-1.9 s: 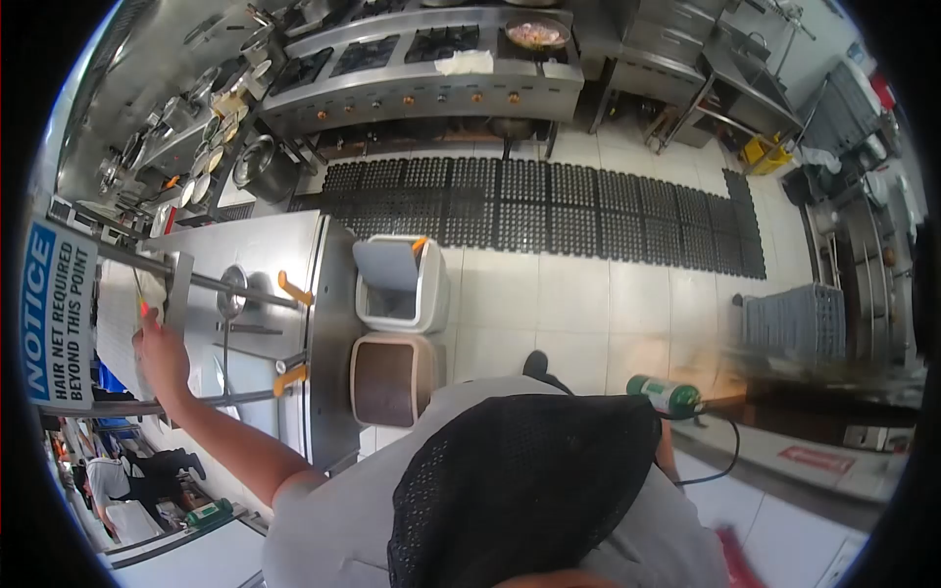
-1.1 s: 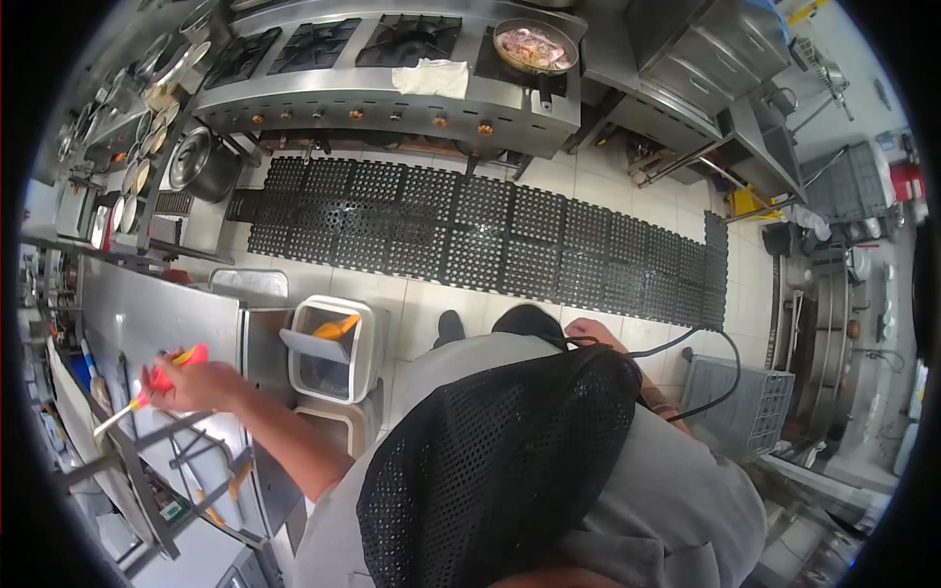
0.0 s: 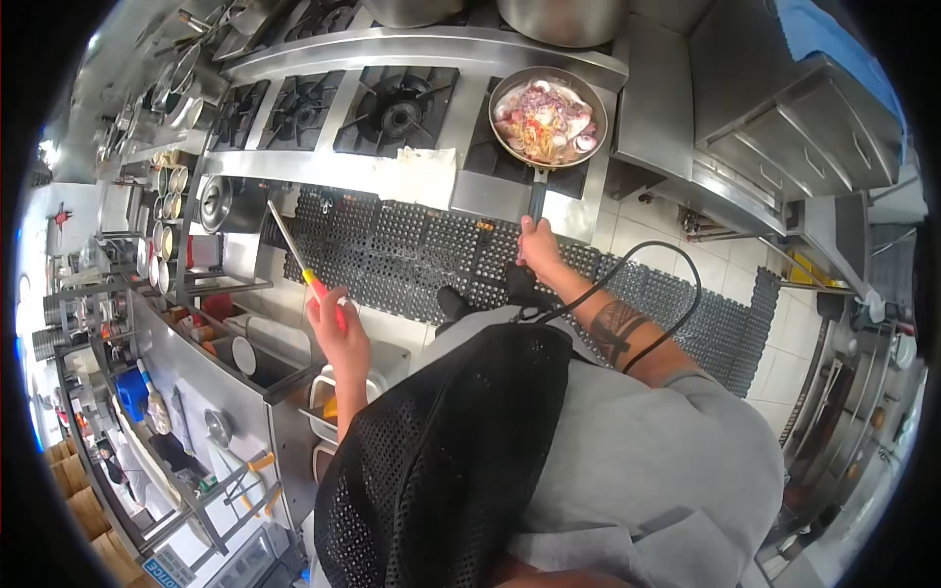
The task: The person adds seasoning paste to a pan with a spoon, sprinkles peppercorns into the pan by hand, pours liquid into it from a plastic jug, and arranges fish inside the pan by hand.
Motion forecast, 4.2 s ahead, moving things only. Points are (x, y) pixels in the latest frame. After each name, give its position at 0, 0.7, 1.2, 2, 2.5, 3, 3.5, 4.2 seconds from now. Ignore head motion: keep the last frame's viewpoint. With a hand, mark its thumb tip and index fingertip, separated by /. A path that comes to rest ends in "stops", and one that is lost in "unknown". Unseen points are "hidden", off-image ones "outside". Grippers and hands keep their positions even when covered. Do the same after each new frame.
red and yellow utility lighter: (315, 284) (378, 283) (397, 318) (423, 361) (461, 378) (460, 357) (471, 386) (469, 366)
white fish with yellow stripe: (560, 97) (560, 97) (560, 97) (560, 97) (560, 97) (541, 103) (533, 85) (533, 85)
left hand: (347, 309)/(344, 292) (391, 309)/(393, 297) (384, 376)/(384, 375) (436, 360)/(439, 359) (474, 377)/(476, 376) (473, 356)/(472, 356) (479, 385)/(481, 384) (480, 365)/(481, 365)
right hand: (518, 221)/(524, 234) (530, 227)/(525, 242) (605, 285)/(609, 280) (584, 130)/(579, 119) (585, 131)/(588, 122) (553, 102)/(553, 97) (562, 122)/(548, 121) (571, 133)/(559, 128)

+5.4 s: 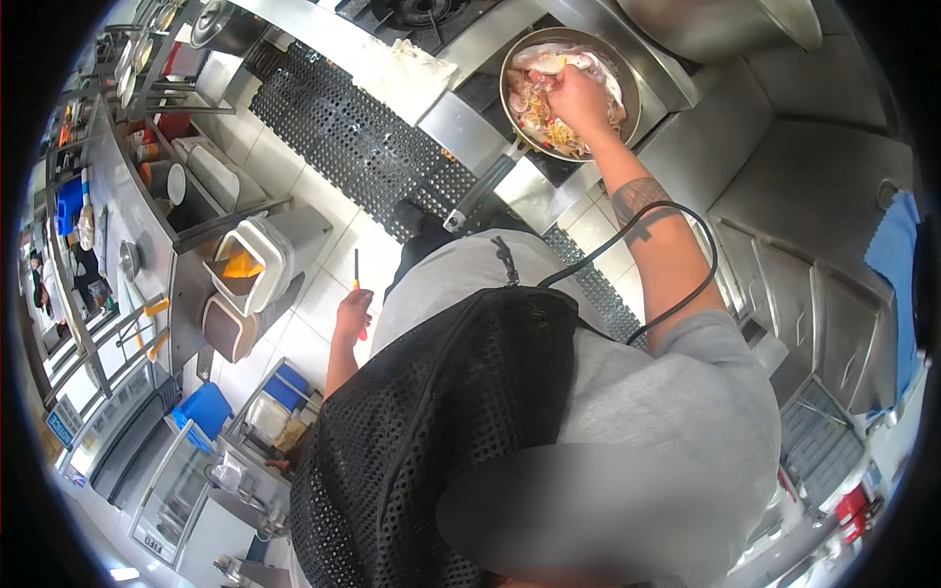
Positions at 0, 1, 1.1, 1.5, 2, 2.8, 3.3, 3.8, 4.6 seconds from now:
long pink fish: (547, 84) (598, 87) (589, 90) (548, 97) stops
right hand: (557, 89)/(562, 83) (610, 77)/(630, 77) (600, 81)/(620, 82) (605, 85)/(607, 80) (598, 93)/(600, 90) (586, 87)/(596, 87) (621, 85)/(627, 82) (589, 100)/(592, 95) (585, 90)/(589, 88)

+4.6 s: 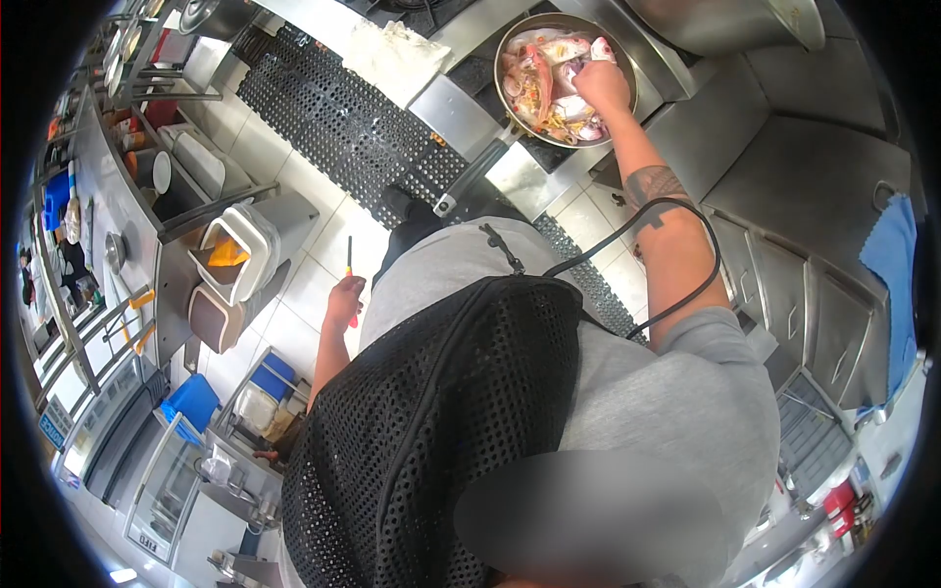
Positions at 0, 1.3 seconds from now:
right hand: (582, 76)/(586, 74) (576, 67)/(568, 57)

